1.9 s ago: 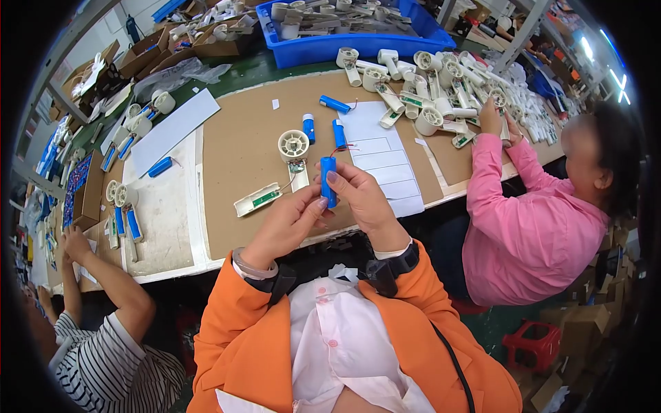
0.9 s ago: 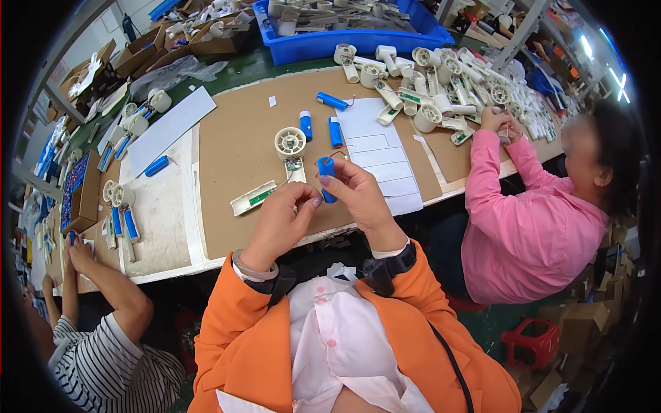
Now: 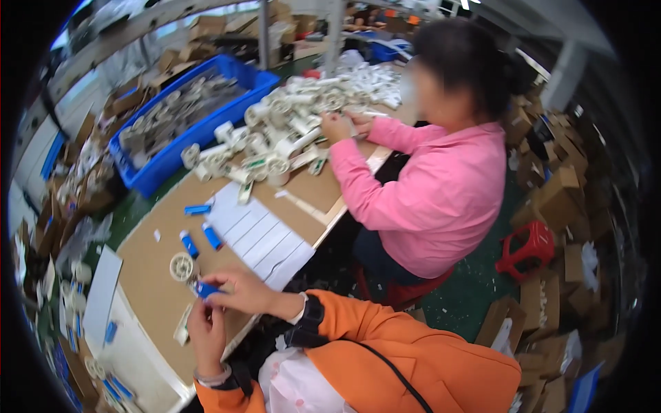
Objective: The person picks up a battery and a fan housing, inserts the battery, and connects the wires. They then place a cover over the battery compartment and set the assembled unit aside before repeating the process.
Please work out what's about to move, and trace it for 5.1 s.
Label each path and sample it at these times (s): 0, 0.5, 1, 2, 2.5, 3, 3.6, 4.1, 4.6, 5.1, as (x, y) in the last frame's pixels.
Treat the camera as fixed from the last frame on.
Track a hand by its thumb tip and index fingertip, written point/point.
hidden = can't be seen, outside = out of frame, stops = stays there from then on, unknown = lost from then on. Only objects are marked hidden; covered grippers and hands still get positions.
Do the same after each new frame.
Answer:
blue cylindrical battery: (208, 291) (205, 287) (209, 292) (226, 285) (226, 285) (225, 285) (223, 284) (224, 286) (208, 292) (212, 291)
left hand: (218, 305)/(218, 303) (216, 303)/(217, 304) (216, 304)/(216, 300) (228, 306)/(229, 306) (229, 305)/(230, 304) (227, 303)/(229, 304) (228, 301)/(229, 302) (220, 298)/(223, 296) (215, 298)/(209, 283) (226, 302)/(211, 285)
right hand: (211, 300)/(203, 283) (206, 295)/(198, 284) (209, 301)/(204, 285) (220, 285)/(212, 275) (221, 289)/(213, 275) (221, 290)/(212, 276) (219, 291)/(212, 275) (221, 279)/(209, 278) (229, 285)/(223, 280) (233, 292)/(231, 287)

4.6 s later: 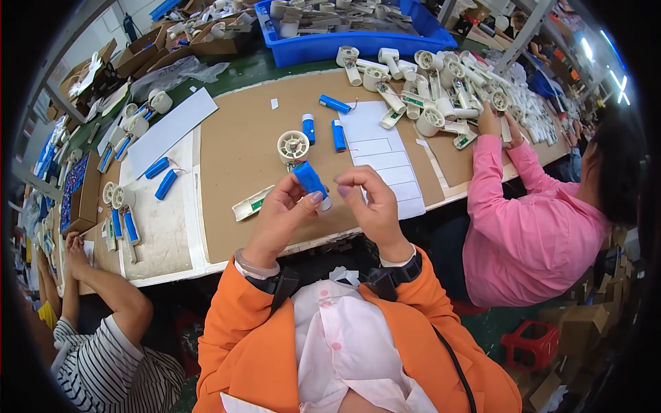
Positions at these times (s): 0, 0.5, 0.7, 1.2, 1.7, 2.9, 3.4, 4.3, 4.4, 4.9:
blue cylindrical battery: (311, 184) (317, 185) (293, 191) (295, 178) (290, 174) (301, 196) (306, 200) (289, 191) (286, 186) (301, 191)
small white adhesive backing paper: (325, 204) hidden hidden hidden hidden (319, 209) (316, 210) (311, 212) (306, 209) (318, 214)
left hand: (316, 193)/(316, 175) (323, 204)/(318, 179) (295, 205)/(289, 183) (298, 187)/(298, 173) (289, 179)/(291, 165) (309, 208)/(304, 188) (314, 213)/(309, 191) (297, 196)/(289, 180) (293, 192)/(286, 177) (306, 199)/(300, 181)
right hand: (340, 190)/(337, 182) (337, 199)/(341, 194) (318, 202)/(324, 198) (323, 194)/(331, 193) (319, 210)/(329, 193) (322, 214)/(330, 206) (327, 214)/(332, 207) (321, 218)/(326, 215) (327, 217)/(331, 214) (323, 222)/(328, 214)

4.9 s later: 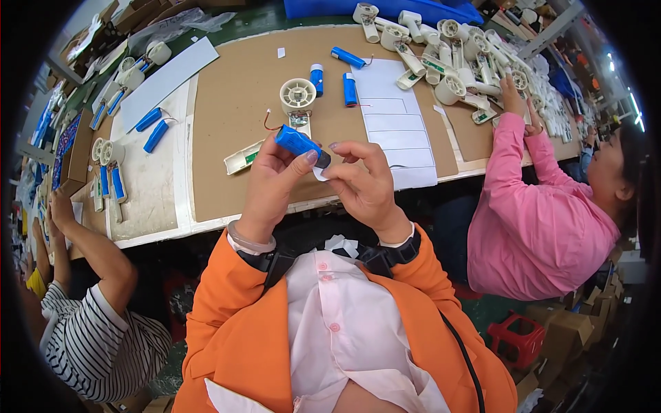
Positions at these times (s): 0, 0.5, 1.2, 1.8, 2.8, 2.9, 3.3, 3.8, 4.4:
blue cylindrical battery: (303, 146) (300, 145) (322, 180) (322, 149) (301, 143) stops
white fan housing: (299, 110) (299, 110) (299, 110) (299, 110) (309, 120) stops
small white adhesive backing paper: (320, 173) (400, 199) hidden hidden hidden hidden hidden hidden hidden
left hand: (309, 155)/(303, 135) (298, 148)/(304, 122) (327, 174)/(346, 154) (287, 127)/(284, 78) (304, 124)/(314, 80) stops
right hand: (325, 183)/(332, 173) (407, 192)/(406, 187) (336, 214)/(341, 167) (341, 178)/(340, 137) (322, 169)/(312, 126) stops

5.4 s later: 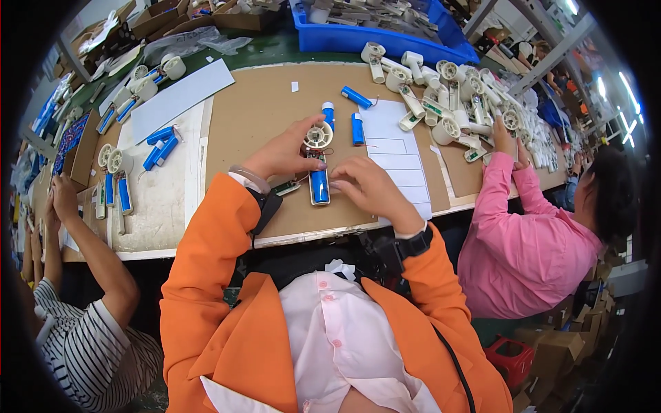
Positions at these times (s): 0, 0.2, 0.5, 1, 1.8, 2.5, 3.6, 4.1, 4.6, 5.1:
white fan housing: (317, 154) (316, 154) (318, 154) (317, 154) (320, 157) (323, 159) (327, 161) stops
left hand: (319, 167)/(323, 119) (318, 166)/(323, 119) (319, 165)/(324, 118) (303, 171)/(298, 119) (316, 144)/(317, 109) (317, 147)/(328, 138) (321, 149)/(324, 145) stops
right hand: (334, 197)/(334, 179) (330, 208)/(321, 189) unknown

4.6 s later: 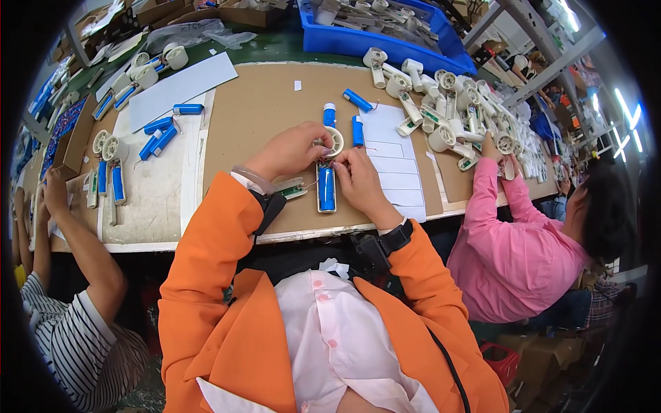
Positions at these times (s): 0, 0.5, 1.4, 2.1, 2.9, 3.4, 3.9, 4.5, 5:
white fan housing: (327, 163) (328, 163) (327, 165) (324, 165) (315, 164) (314, 164) (313, 164) (317, 162) (310, 166)
white cover with green circuit board: (290, 190) (290, 190) (290, 190) (290, 190) (290, 190) (290, 190) (290, 190) (290, 190) (293, 208)
left hand: (322, 151)/(326, 145) (323, 153)/(326, 146) (323, 154)/(323, 150) (320, 157)/(324, 146) (320, 168)/(315, 134) (322, 165)/(317, 131) (319, 167)/(318, 134) (319, 195)/(301, 147) (320, 189)/(296, 153)
right hand: (336, 165)/(340, 162) (336, 165)/(341, 163) (339, 168)/(339, 164) (336, 167)/(336, 164) (325, 169)/(324, 180) (322, 169)/(323, 180) (319, 170)/(321, 180) (332, 169)/(324, 166) (322, 180)/(315, 167)

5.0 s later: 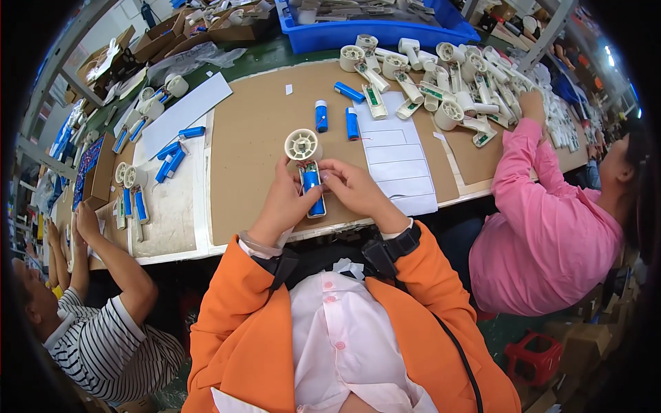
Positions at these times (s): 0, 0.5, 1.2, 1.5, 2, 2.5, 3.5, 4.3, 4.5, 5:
white fan housing: (308, 166) (300, 168) (309, 162) (309, 161) (305, 167) (304, 169) (304, 170) (302, 171) (303, 172) (293, 177)
white cover with green circuit board: (285, 212) (289, 227) (291, 212) (284, 213) (282, 209) (284, 210) (279, 214) (279, 216) (282, 221) (276, 231)
left hand: (319, 188)/(293, 156) (303, 187)/(296, 157) (293, 226)/(282, 192) (287, 221)/(297, 206) (285, 208)/(293, 212) (282, 200)/(290, 209) (282, 206)/(291, 191) (284, 200)/(292, 189) (293, 201)/(295, 188) (300, 193)/(293, 181)
right hand: (321, 178)/(315, 167) (308, 191)/(305, 163) (311, 186)/(307, 164) (312, 184)/(306, 164) (310, 189)/(304, 169) (310, 191)/(304, 171) (310, 193)/(304, 173) (310, 194)/(303, 170) (311, 195)/(304, 171) (306, 204)/(303, 171)

